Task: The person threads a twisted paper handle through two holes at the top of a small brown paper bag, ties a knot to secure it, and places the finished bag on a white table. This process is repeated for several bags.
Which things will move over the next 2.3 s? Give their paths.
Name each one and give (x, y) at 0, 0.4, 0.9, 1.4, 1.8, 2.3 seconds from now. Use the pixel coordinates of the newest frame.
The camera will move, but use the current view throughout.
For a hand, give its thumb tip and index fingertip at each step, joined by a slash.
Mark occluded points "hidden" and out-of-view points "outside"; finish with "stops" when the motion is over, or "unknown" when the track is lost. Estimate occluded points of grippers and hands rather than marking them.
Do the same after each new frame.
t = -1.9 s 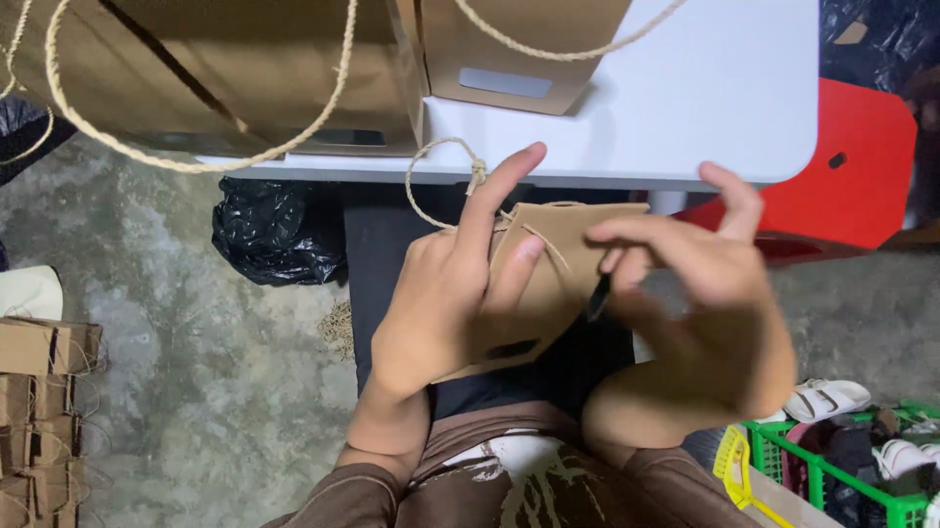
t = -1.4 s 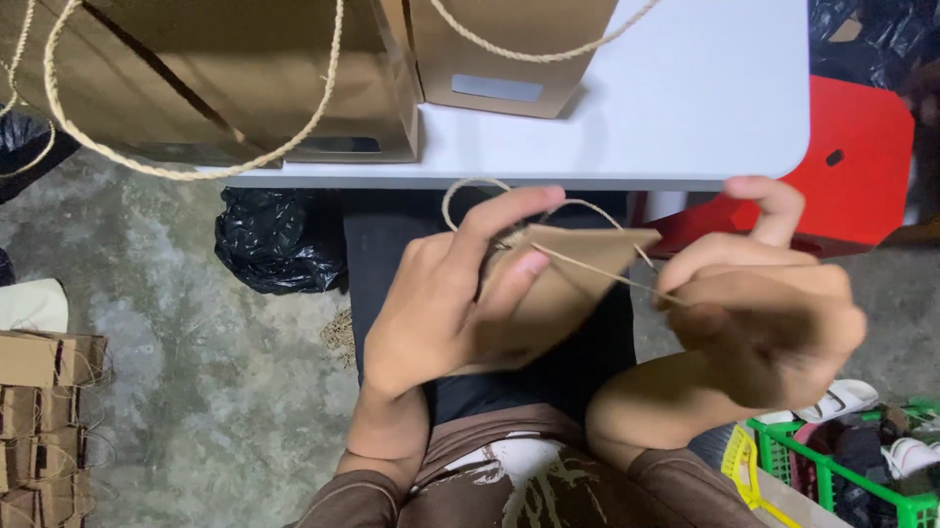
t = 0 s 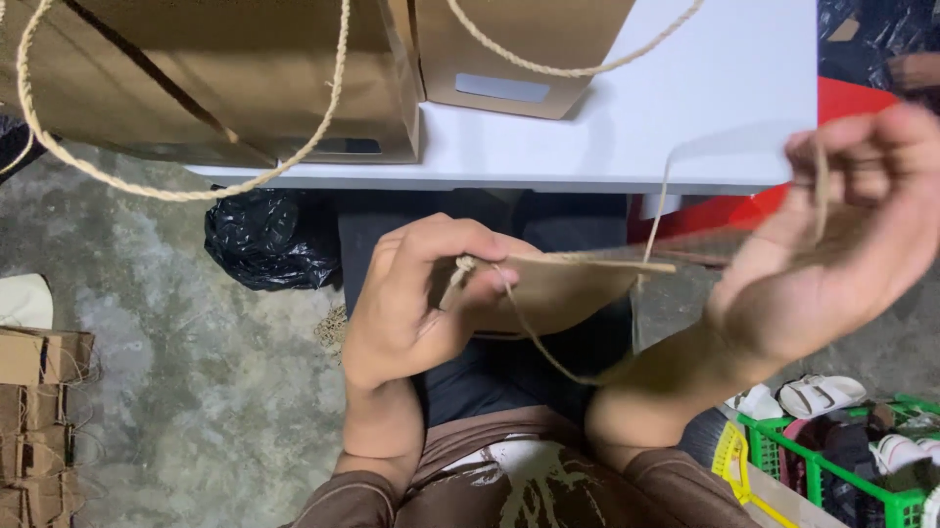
small brown paper bag with twisted handles: (555, 290) (525, 288) (509, 252) (514, 253) (524, 255) (565, 243)
left hand: (507, 269)/(500, 248) (513, 267)/(512, 231) (578, 254)/(514, 226) (557, 258)/(539, 255) (568, 263)/(563, 218) (538, 263)/(541, 239)
right hand: (912, 195)/(871, 145) (516, 368)/(533, 214) (623, 230)/(605, 229) (689, 229)/(653, 225) (709, 221)/(670, 219) (612, 260)/(618, 182)

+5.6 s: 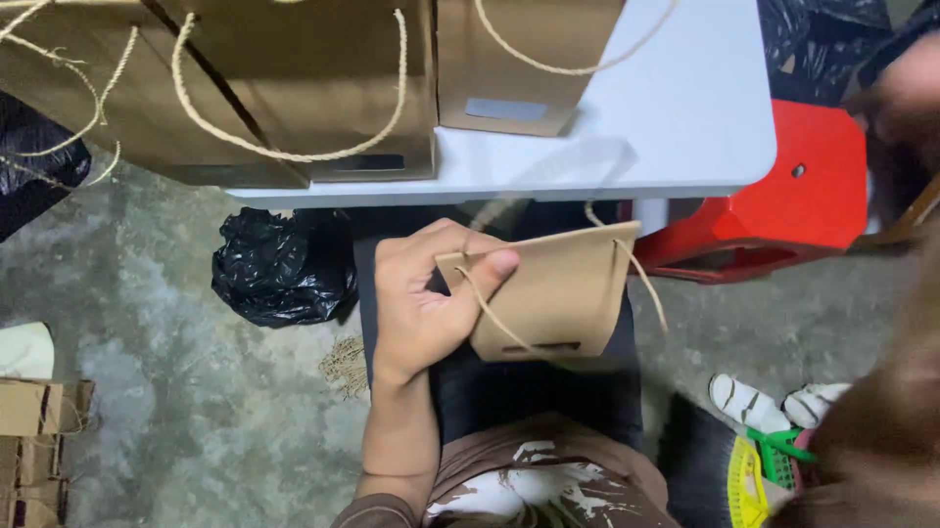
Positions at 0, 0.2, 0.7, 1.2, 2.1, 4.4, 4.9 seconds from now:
small brown paper bag with twisted handles: (546, 293) (518, 294) (571, 194) (536, 105) (524, 90) (503, 93) (503, 93)
left hand: (511, 249)/(512, 260) (480, 243)/(477, 257) (516, 231)/(418, 152) (418, 201)/(401, 180) (468, 175)/(259, 164) (461, 179)/(348, 189) (458, 174)/(343, 181)
right hand: (797, 397)/(831, 175) (575, 374)/(588, 258) (593, 227)/(627, 168) (563, 159)/(593, 103) (545, 149)/(587, 79) unknown

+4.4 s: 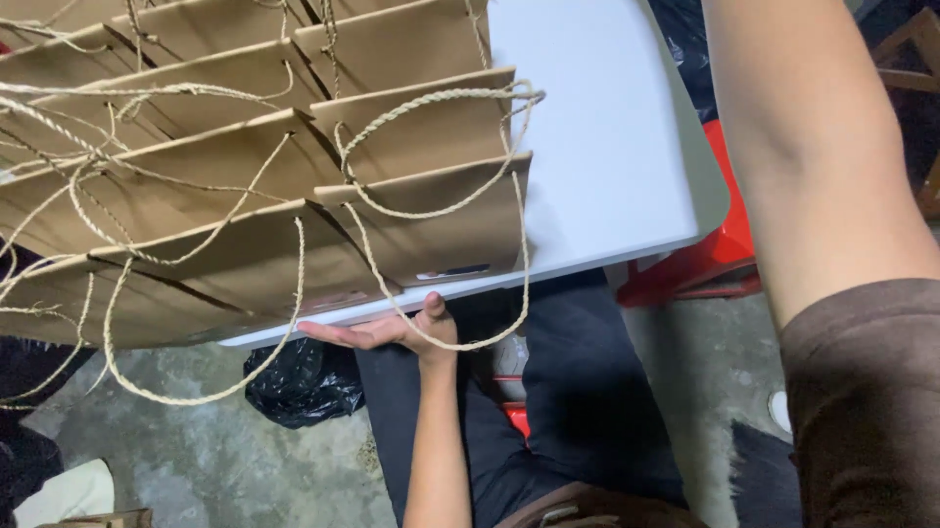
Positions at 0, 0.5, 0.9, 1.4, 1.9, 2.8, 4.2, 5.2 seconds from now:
small brown paper bag with twisted handles: hidden hidden hidden (609, 512) (449, 473) (447, 485) (469, 467) (483, 485)
left hand: (438, 292)/(330, 332) (435, 287)/(326, 322) (451, 314)/(374, 351) (567, 455)/(547, 406) (389, 441)/(380, 413) (384, 473)/(384, 442) (404, 432)/(400, 416) (459, 460)/(469, 438)

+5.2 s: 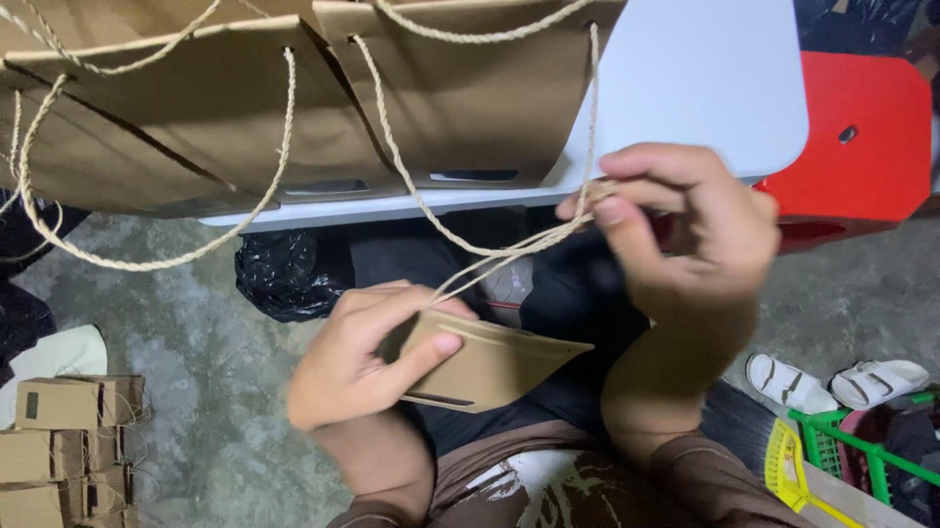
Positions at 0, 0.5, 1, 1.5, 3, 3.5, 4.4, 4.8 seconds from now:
small brown paper bag with twisted handles: (482, 364) (479, 370) (530, 392) (526, 385) (461, 329) (462, 319) stops
left hand: (458, 338)/(470, 321) (498, 353)/(481, 360) (551, 367)/(561, 356) (536, 344)/(564, 321) (429, 256)/(426, 236) (429, 253)/(386, 188) (458, 259)/(359, 178) (457, 266)/(426, 250)
right hand: (604, 186)/(611, 167) (648, 180)/(656, 189) (682, 150)/(676, 157) (688, 132)/(671, 146) (499, 237)/(504, 242) (553, 235)/(563, 211) (532, 220)/(546, 222) (557, 206)/(565, 224)

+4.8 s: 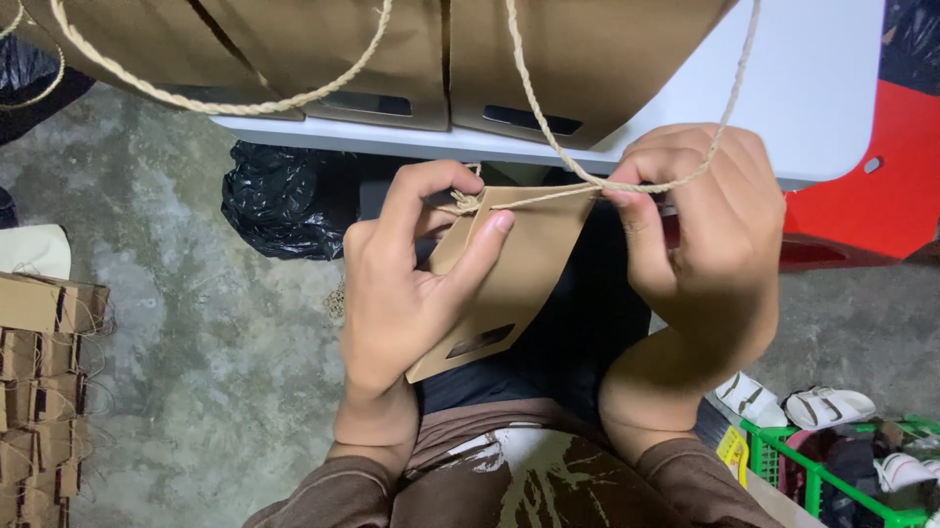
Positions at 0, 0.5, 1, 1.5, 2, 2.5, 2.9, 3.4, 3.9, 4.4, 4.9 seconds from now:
small brown paper bag with twisted handles: (502, 279) (509, 277) (528, 289) (519, 297) (505, 302) (508, 292) (499, 282) (484, 283) (473, 260) (458, 246) (490, 269)
left hand: (501, 216)/(472, 192) (513, 212)/(485, 194) (507, 282)/(467, 226) (517, 296)/(492, 209) (481, 276)/(428, 196) (505, 268)/(484, 182) (505, 264)/(500, 196) (494, 251)/(496, 206) (501, 252)/(501, 214) (511, 244)/(514, 240) (500, 267)/(491, 253)
right hand: (627, 168)/(626, 191) (672, 166)/(672, 196) (769, 201)/(603, 244) (568, 267)/(574, 281) (708, 208)/(702, 224) (731, 218)/(589, 245) (572, 242)/(558, 211) (581, 182)/(567, 205) (564, 230)/(543, 205) (554, 208)/(560, 216) (566, 238)/(556, 226)

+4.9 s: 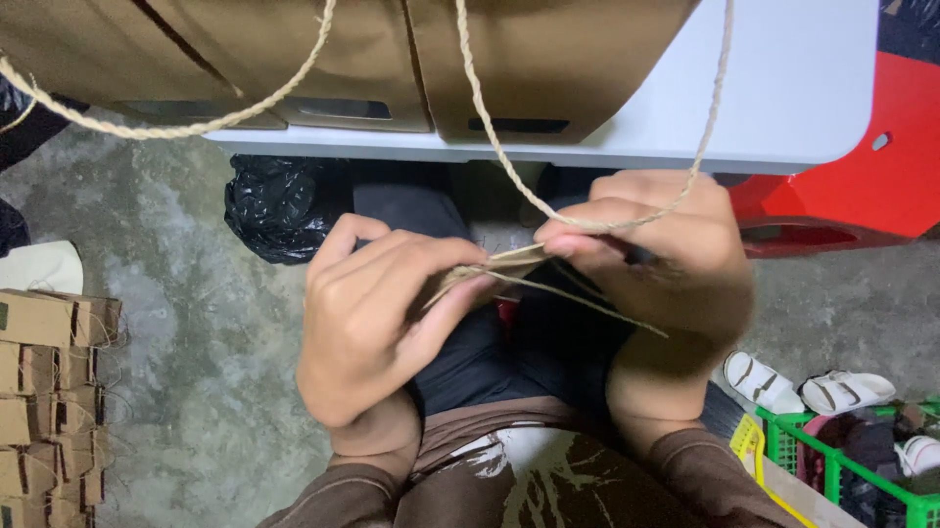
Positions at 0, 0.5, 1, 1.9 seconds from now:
small brown paper bag with twisted handles: (477, 276) (480, 295) (518, 312) (656, 317)
left hand: (487, 274)/(477, 260) (488, 253)/(490, 244) (531, 286)/(545, 257) (664, 320)/(673, 323)
right hand: (553, 241)/(544, 229) (632, 231)/(607, 131) (682, 214)/(694, 188) (896, 229)/(922, 223)

